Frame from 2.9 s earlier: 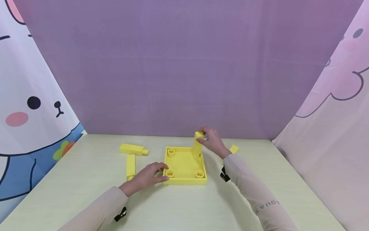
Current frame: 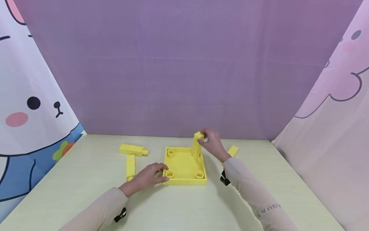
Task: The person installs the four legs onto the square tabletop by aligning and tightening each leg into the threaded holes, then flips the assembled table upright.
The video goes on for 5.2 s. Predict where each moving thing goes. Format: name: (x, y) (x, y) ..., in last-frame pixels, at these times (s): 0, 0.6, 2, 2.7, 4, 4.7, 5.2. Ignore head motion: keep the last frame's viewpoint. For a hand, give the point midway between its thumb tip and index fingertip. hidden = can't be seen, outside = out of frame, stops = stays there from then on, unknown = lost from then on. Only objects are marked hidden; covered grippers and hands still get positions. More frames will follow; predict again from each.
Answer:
right hand: (197, 137) (196, 137) (198, 137) (197, 137) (197, 137) (202, 135) (210, 137)

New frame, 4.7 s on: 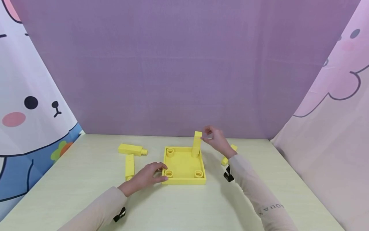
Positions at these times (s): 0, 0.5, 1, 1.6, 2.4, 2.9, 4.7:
right hand: (201, 134) (209, 136) (217, 142) (226, 146) (232, 149) (232, 151) (232, 153)

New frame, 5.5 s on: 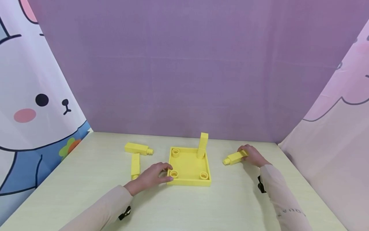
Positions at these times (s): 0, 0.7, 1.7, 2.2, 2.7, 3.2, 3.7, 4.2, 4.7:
right hand: (239, 156) (241, 155) (239, 153) (238, 151) (236, 149) (233, 147) (232, 146) (231, 145) (229, 146)

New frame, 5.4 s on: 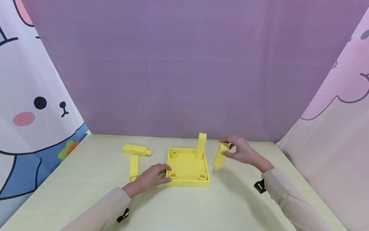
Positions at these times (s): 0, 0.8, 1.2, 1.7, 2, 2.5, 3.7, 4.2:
yellow square table leg: (221, 155) (210, 160) (206, 165) stops
right hand: (219, 149) (208, 154) (204, 158) stops

